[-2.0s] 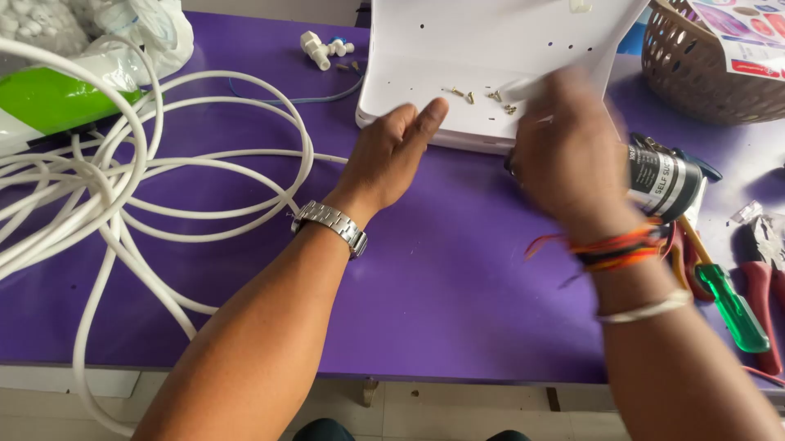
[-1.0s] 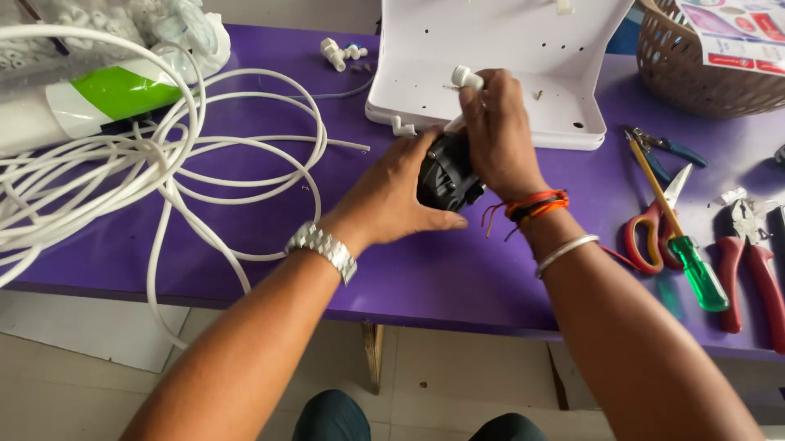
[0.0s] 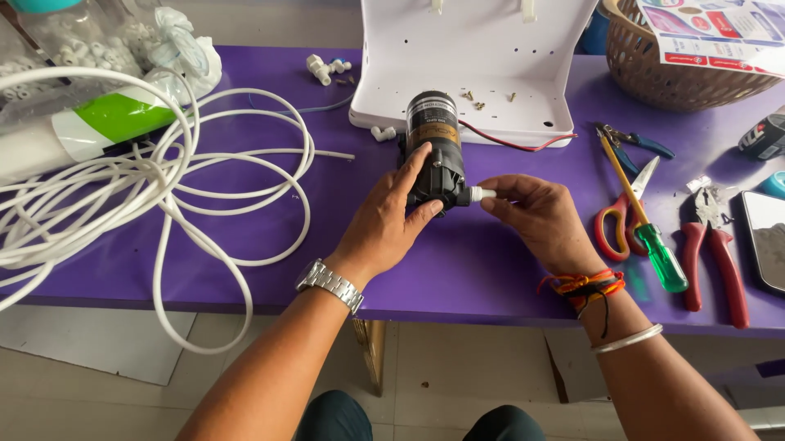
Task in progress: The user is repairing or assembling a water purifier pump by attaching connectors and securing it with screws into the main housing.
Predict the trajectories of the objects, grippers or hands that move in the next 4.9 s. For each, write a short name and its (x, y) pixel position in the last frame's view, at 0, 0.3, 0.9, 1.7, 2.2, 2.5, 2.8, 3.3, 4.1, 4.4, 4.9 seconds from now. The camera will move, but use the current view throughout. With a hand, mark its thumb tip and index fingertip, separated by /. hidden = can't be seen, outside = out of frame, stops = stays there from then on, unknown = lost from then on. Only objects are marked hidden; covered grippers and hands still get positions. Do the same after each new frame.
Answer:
white plastic elbow connector: (482, 194) (476, 199) (473, 202) (477, 211) (478, 203) (475, 200) (474, 205) (464, 206) (469, 208) (473, 206) (468, 201)
left hand: (441, 206)/(425, 141) (451, 197)/(421, 145) (452, 193)/(416, 137) (451, 192)/(418, 138) (451, 194)/(420, 138) (449, 195)/(418, 140) stops
right hand: (487, 203)/(481, 190) (478, 209)/(475, 195) (472, 215)/(472, 201) (491, 221)/(479, 202) (473, 214)/(479, 211) (469, 211)/(474, 213) (471, 221)/(474, 188) (466, 217)/(468, 193) (477, 222)/(471, 196) (478, 195)/(481, 206) (470, 215)/(476, 186)

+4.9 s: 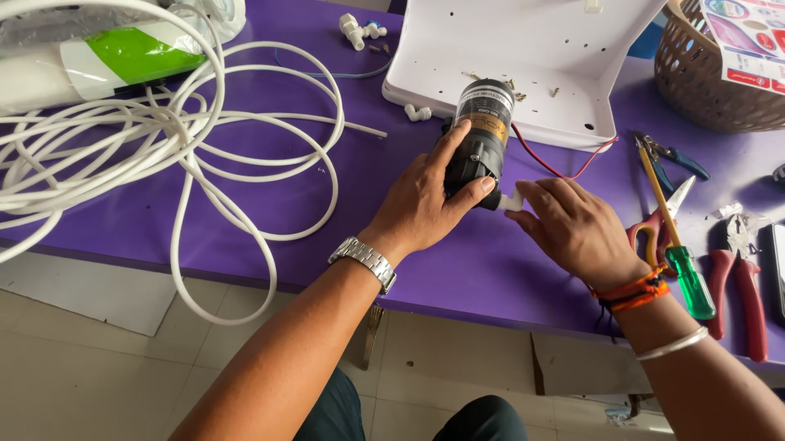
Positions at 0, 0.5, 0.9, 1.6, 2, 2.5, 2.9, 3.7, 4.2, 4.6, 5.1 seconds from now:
left hand: (491, 187)/(463, 123) (491, 183)/(465, 120) (492, 181)/(461, 117) (510, 166)/(436, 146) (503, 158)/(452, 147) (501, 147)/(453, 149) (500, 146)/(456, 156) (498, 142)/(453, 148) stops
right hand: (512, 217)/(524, 186) (520, 197)/(508, 221) (508, 223)/(520, 188) (504, 228)/(517, 197) (507, 215)/(516, 197) (527, 194)/(528, 170) (513, 213)/(523, 180) (521, 218)/(519, 181) (506, 201)/(514, 194) (526, 179)/(517, 194) (508, 203)/(514, 179)

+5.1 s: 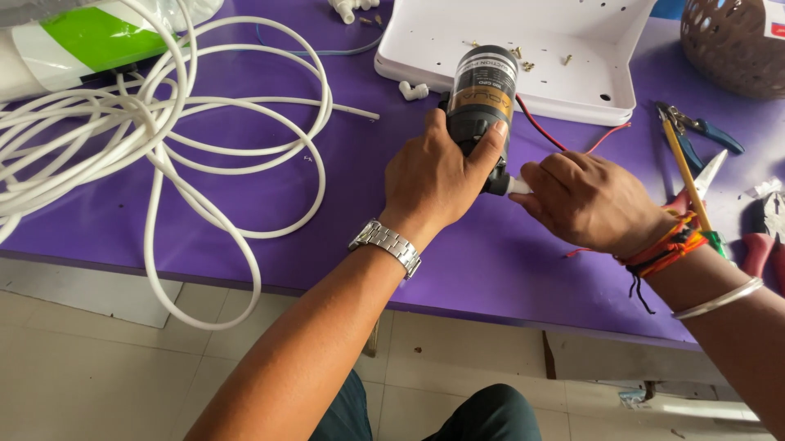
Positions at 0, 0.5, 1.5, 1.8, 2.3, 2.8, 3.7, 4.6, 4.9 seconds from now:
white plastic elbow connector: (519, 186) (517, 191) (517, 189) (519, 183) (512, 186) (509, 201) (508, 191) (510, 178) (507, 183)
right hand: (518, 199)/(524, 171) (524, 197)/(533, 228) (523, 164)/(518, 201) (537, 180)/(541, 184) (513, 193)/(542, 170) (514, 179)/(525, 228) (502, 206)/(523, 186) (523, 199)/(535, 171) (516, 203)/(523, 167)

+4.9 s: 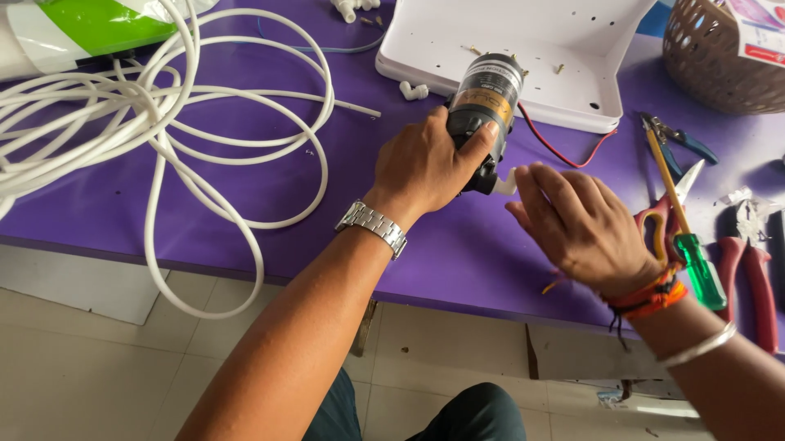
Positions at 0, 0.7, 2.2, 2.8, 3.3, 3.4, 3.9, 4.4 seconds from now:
white plastic elbow connector: (507, 184) (497, 188) (498, 176) (498, 176) (494, 175) stops
red-handled pliers: (744, 245) (744, 245) hidden (578, 236) (571, 232) (573, 236) (565, 240) (560, 233)
left hand: (496, 129)/(451, 142) (492, 132)/(446, 143) (492, 121)/(453, 145) (485, 114)/(452, 143) (484, 116)/(449, 145) stops

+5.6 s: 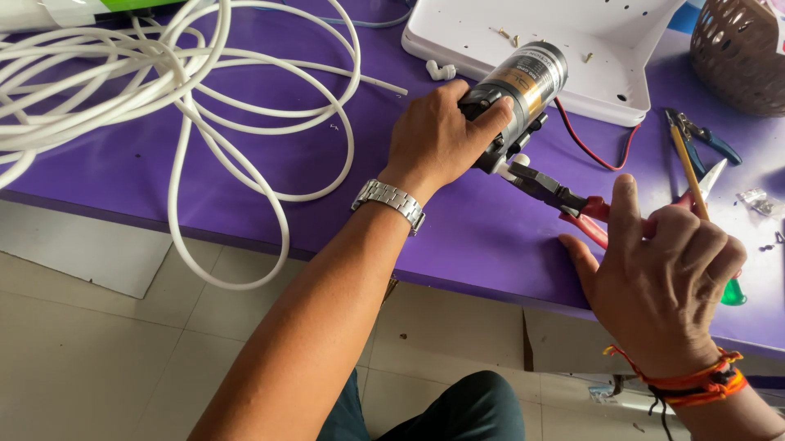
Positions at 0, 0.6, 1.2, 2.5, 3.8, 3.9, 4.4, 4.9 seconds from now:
white plastic elbow connector: (514, 165) (547, 152) (522, 168) (498, 168) (482, 161) (489, 163) (495, 170) (497, 163)
red-handled pliers: (580, 209) (623, 196) (598, 223) (596, 243) (563, 191) (571, 191) (585, 187) (570, 207)
left hand: (510, 104)/(470, 126) (545, 92)/(489, 115) (533, 93)/(487, 119) (595, 217)/(598, 217) (506, 69)/(496, 84) stops
right hand: (567, 240)/(631, 186) (657, 216)/(696, 224) (637, 303)/(616, 240) (615, 310)/(693, 219) (657, 221)/(631, 197) (671, 225)/(646, 192) (696, 210)/(680, 201) (608, 288)/(638, 198)

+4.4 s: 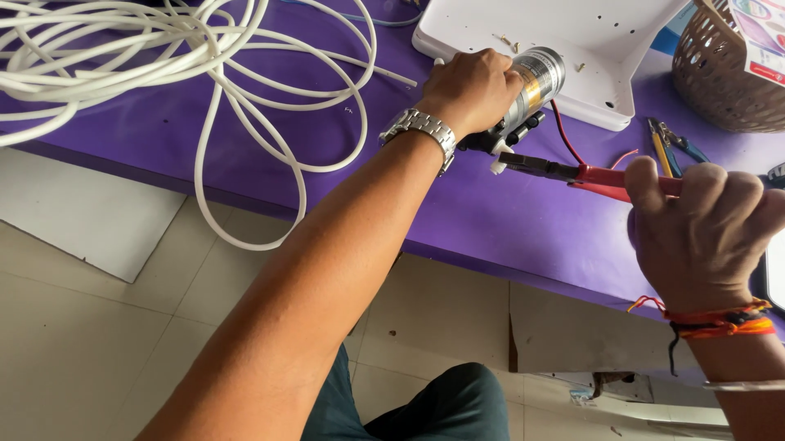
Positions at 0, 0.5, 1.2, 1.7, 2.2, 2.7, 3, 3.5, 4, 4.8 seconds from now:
black and silver cylindrical pump: (518, 93) (521, 90) (521, 84) (523, 84) (523, 83) (525, 85) (525, 87) (528, 93) (527, 116) (572, 156)
white plastic elbow connector: (500, 157) (502, 151) (505, 143) (505, 146) (503, 154) (505, 155) (505, 155) (505, 155) (555, 176) hidden
red-handled pliers: (579, 175) (570, 187) (566, 179) (570, 176) (565, 196) (574, 230) (634, 227) (699, 179) (765, 174) (765, 174)
left hand: (512, 75)/(503, 85) (513, 70)/(505, 83) (510, 72)/(505, 68) (510, 70)/(506, 65) (510, 72)/(505, 64) (514, 74)/(509, 66) (515, 75)/(507, 70) (525, 85)/(503, 65) (546, 82)/(487, 96) (498, 190)/(542, 104)
right hand: (674, 197)/(660, 188) (597, 269)/(625, 187) (585, 291)/(614, 202) (597, 273)/(592, 206) (621, 285)/(591, 272) (637, 289)/(600, 247) (711, 291)/(668, 266) (660, 193)/(661, 210) (602, 189)/(641, 157) (588, 209)/(608, 132)

